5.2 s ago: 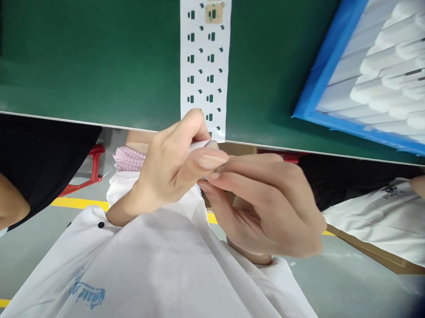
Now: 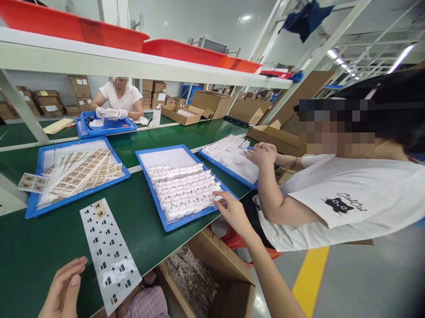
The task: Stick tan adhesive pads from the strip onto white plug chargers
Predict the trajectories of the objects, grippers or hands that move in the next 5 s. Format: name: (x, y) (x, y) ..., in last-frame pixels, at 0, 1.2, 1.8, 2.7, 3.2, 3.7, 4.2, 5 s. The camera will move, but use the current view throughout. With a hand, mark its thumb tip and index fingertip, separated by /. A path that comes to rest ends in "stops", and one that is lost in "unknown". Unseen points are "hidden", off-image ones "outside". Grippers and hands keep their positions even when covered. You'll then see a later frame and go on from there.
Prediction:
white plug charger: hidden (192, 259) outside outside outside outside outside outside
left hand: (80, 271)/(85, 272) (146, 295)/(169, 280) outside/(114, 311) outside (115, 317)/(114, 317) (112, 313)/(120, 312) (121, 308)/(125, 309) (122, 308)/(129, 307)
right hand: (213, 198)/(211, 197) (198, 279)/(197, 294) outside outside outside outside outside outside

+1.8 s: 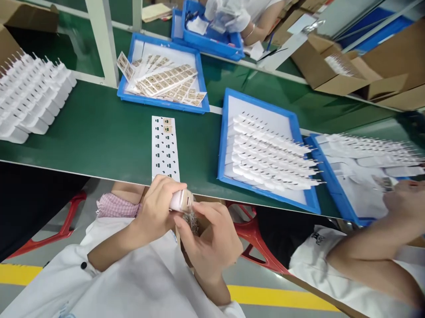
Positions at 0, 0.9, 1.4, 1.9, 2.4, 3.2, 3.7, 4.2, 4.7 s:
tan pad backing paper: (187, 201) (178, 202) (181, 200) hidden hidden hidden hidden hidden hidden
left hand: (189, 200)/(188, 187) (188, 200)/(178, 192) (179, 191)/(182, 191) (174, 188)/(184, 191) (180, 191)/(185, 193) stops
right hand: (183, 213)/(191, 206) (178, 210)/(175, 217) (186, 208)/(178, 213) (189, 207)/(185, 217) (188, 208)/(187, 219) (194, 209)/(190, 218) (194, 207)/(191, 218) (192, 206)/(189, 218) (190, 205)/(187, 217)

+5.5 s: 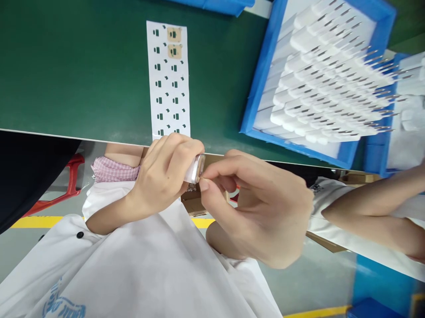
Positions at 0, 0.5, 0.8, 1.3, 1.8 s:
tan pad backing paper: (201, 168) (201, 170) (200, 171) (200, 173) (201, 177)
left hand: (187, 156)/(207, 156) (188, 152)/(201, 156) (187, 155)/(201, 157) (196, 163)/(207, 162) (200, 165)/(203, 165)

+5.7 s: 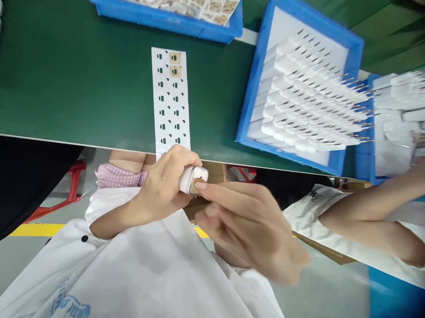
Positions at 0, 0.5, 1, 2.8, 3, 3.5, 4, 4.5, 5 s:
white plug charger: (193, 179) (193, 173) (199, 160) (356, 135) (354, 140) hidden hidden hidden hidden
white adhesive pad strip: (171, 102) (171, 102) (171, 102) (171, 102) (171, 102) (172, 123) (169, 140) (163, 145) (168, 136)
tan adhesive pad: (175, 72) (175, 72) (175, 72) (175, 72) (175, 72) (175, 72) (172, 89) (167, 89) (163, 96)
tan pad backing paper: (197, 185) (210, 182) hidden hidden hidden hidden hidden hidden hidden
left hand: (197, 172)/(201, 170) (219, 200)/(200, 163) (209, 169)/(202, 149) unknown
right hand: (192, 194)/(200, 213) (211, 175)/(214, 184) unknown

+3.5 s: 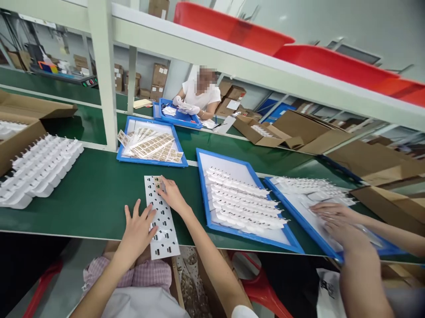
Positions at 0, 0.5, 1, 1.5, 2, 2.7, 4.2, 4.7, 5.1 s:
white plug charger: hidden hidden hidden hidden (8, 197) (148, 235) (163, 261) stops
white adhesive pad strip: (161, 216) (160, 229) (156, 235) (159, 226) (154, 200) stops
tan adhesive pad: (159, 188) (160, 192) (157, 193) (155, 200) (151, 213) (168, 219) (171, 265) stops
left hand: (153, 222)/(156, 212) (153, 192)/(153, 188) (155, 191)/(154, 187) (150, 183)/(147, 178) (48, 195)/(35, 183) (152, 250)/(143, 224) (175, 289)/(175, 250) (172, 280)/(174, 250) (169, 276)/(172, 250)
right hand: (158, 190)/(157, 177) (155, 191)/(156, 188) (156, 190)/(159, 194) (154, 198)/(160, 205) (151, 218)/(155, 224) (171, 227)/(170, 241) (173, 267)/(179, 286) (171, 266)/(179, 286) (169, 265)/(176, 284)

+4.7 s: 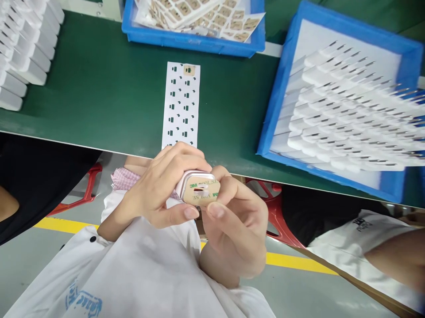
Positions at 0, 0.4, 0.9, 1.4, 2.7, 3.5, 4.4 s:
white plug charger: (192, 186) (190, 187) (191, 182) (201, 180) (184, 170) (193, 188) (195, 193)
tan adhesive pad: (201, 190) (199, 189) (197, 183) (204, 181) (184, 169) (205, 189) (209, 194)
left hand: (207, 214)/(217, 176) (203, 210)/(213, 175) (202, 199)/(212, 173) (188, 194)/(216, 172) (170, 141)/(194, 163) (195, 195)/(204, 181) (198, 197)/(207, 187)
right hand: (209, 197)/(215, 218) (204, 195)/(211, 216) (196, 187)/(210, 208) (200, 181)/(208, 189) (187, 189)/(191, 187) (205, 204)/(201, 211) (215, 206)/(209, 221)

